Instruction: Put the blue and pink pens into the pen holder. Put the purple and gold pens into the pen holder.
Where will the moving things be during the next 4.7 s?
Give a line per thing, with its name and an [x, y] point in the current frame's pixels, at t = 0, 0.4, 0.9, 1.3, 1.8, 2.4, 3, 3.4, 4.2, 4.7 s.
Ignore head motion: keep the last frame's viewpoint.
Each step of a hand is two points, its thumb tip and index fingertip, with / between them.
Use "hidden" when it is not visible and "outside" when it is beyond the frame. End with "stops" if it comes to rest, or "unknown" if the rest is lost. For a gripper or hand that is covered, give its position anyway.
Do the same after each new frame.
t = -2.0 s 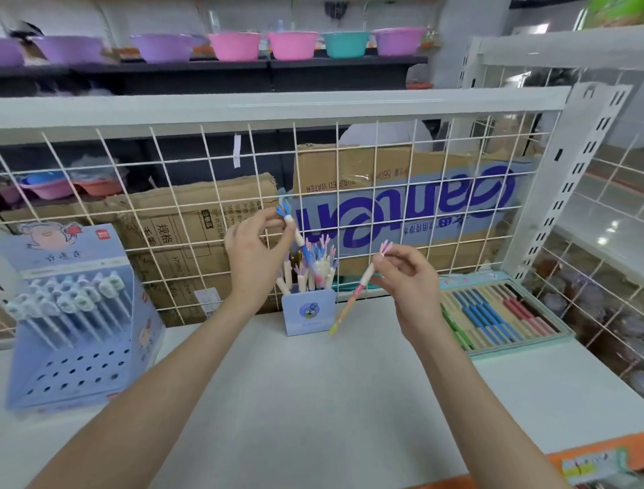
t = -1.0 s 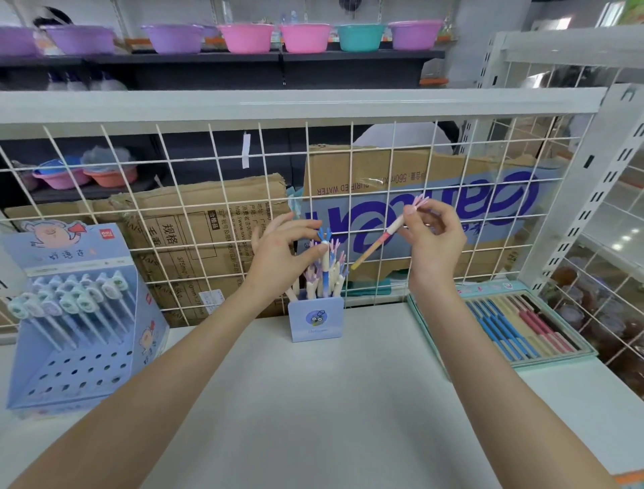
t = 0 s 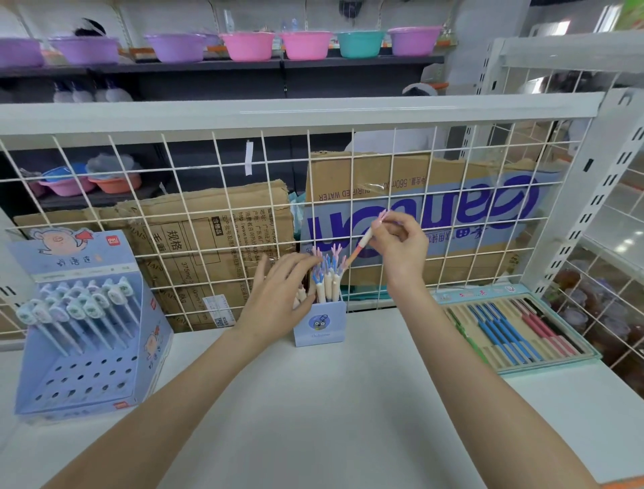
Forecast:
pink and white pen: [359, 247] [337, 260] [335, 282] hidden hidden hidden hidden hidden hidden hidden
left hand: [310, 291]/[317, 259] [300, 308]/[295, 265] [300, 306]/[299, 266] [301, 317]/[297, 266] [251, 352]/[240, 311] outside outside outside outside outside
right hand: [374, 224]/[380, 219] [342, 246]/[334, 236] [335, 251]/[330, 255] [348, 261]/[334, 241] [280, 323]/[262, 293] outside outside outside outside outside

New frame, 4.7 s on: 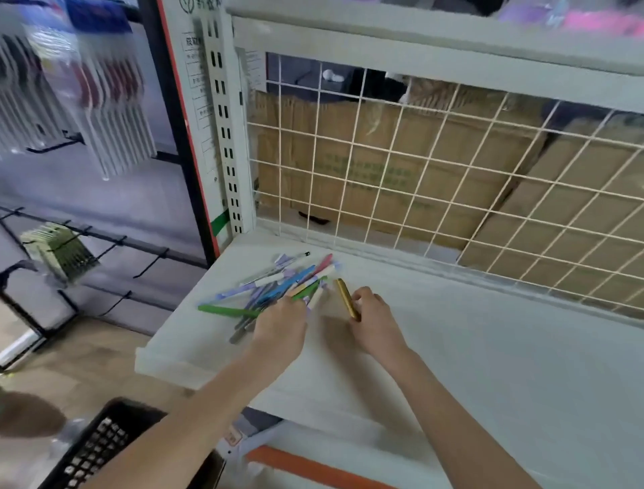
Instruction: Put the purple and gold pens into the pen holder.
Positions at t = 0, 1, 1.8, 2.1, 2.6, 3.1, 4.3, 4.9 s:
purple and white pen: [316, 296] [520, 364] outside outside outside outside outside hidden
gold pen: [348, 300] [586, 400] outside outside outside outside outside outside
left hand: [307, 308]/[299, 308] [519, 384]/[524, 339] outside outside outside outside outside outside
right hand: [358, 319]/[352, 301] [583, 413]/[590, 366] outside outside outside outside outside outside

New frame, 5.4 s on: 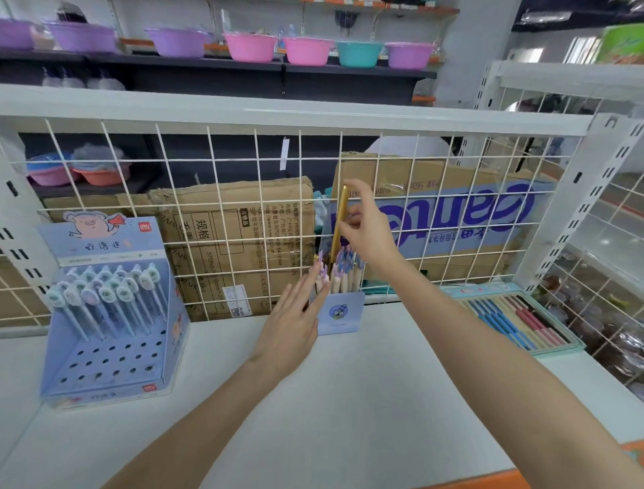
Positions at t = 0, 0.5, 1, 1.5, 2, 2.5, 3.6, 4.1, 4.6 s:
gold pen: [338, 227] [332, 245] [327, 244] [328, 246] [331, 244] [333, 242] [327, 248] [323, 257] [320, 261]
left hand: [308, 324]/[326, 280] [306, 351]/[323, 299] [306, 346]/[324, 294] [304, 347]/[324, 295] [301, 290]/[303, 266] [303, 272]/[317, 255] [318, 261]/[315, 250] [304, 260]/[311, 254] [310, 263]/[314, 253]
right hand: [341, 223]/[344, 182] [335, 239]/[336, 218] [330, 221]/[329, 215] [330, 226]/[327, 222] [333, 225]/[329, 221] [339, 222]/[334, 215] [329, 234]/[322, 229] [323, 244]/[319, 239] [323, 243]/[320, 238]

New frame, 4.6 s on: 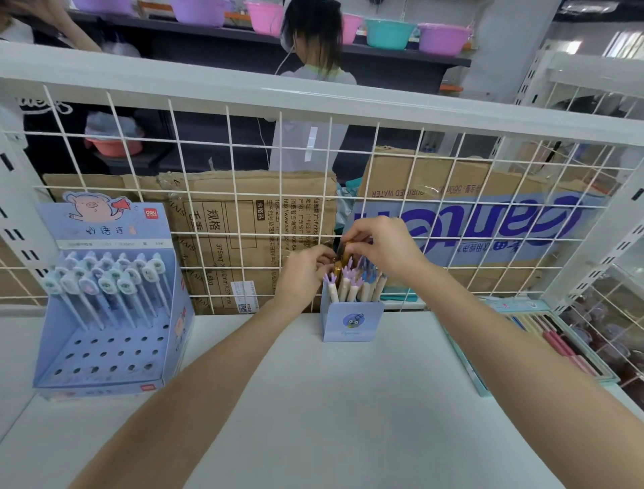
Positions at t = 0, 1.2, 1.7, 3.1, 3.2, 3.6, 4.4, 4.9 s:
gold pen: [339, 265] [342, 252] [342, 250] [342, 253] [342, 250] [342, 247] hidden hidden
silver pen: hidden hidden hidden hidden hidden [363, 246] [370, 226] [357, 224]
left hand: [328, 265]/[332, 254] [343, 256]/[341, 241] [342, 254]/[339, 239] [341, 260]/[337, 245] [340, 255]/[336, 243] [343, 248]/[344, 227] [346, 258]/[349, 253] [325, 264]/[334, 259]
right hand: [344, 246]/[341, 239] [346, 249]/[350, 236] [352, 250]/[349, 255] [348, 250]/[352, 248] [349, 241]/[353, 238] [365, 221]/[367, 223] [386, 186]/[383, 191] [375, 182]/[372, 187]

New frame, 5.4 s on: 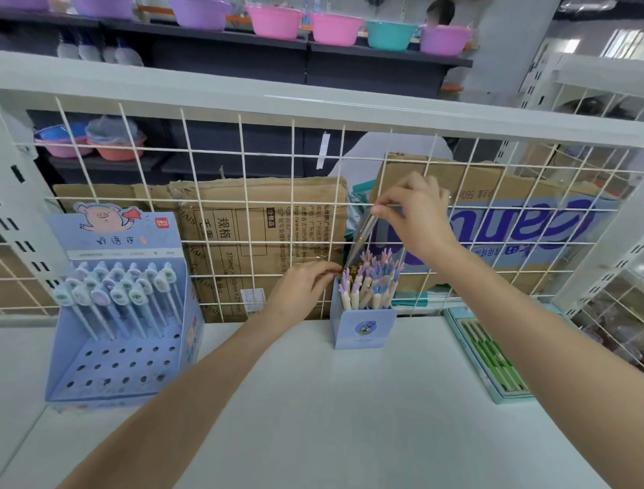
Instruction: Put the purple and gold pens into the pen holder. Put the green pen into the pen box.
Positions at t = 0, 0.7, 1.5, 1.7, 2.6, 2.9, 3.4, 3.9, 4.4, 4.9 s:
left hand: [330, 274]/[339, 267] [320, 281]/[336, 268] [192, 350]/[197, 324] [43, 454]/[52, 408] unknown
right hand: [371, 205]/[374, 202] [358, 249]/[354, 247] [217, 339]/[202, 298] [89, 412]/[71, 367] outside outside outside outside outside outside

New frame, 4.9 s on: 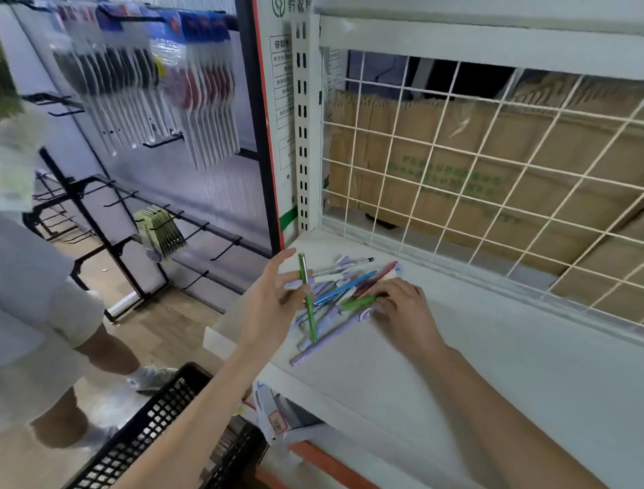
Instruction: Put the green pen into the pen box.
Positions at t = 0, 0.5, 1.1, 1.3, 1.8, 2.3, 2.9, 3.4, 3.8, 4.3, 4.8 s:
green pen: [308, 297] [409, 310] outside outside hidden hidden hidden hidden hidden hidden hidden
green pen: [362, 301] [451, 324] outside hidden hidden hidden hidden hidden hidden hidden hidden
left hand: [307, 288]/[297, 255] [405, 298]/[411, 263] outside unknown
right hand: [377, 302]/[370, 300] [453, 334]/[443, 327] outside unknown

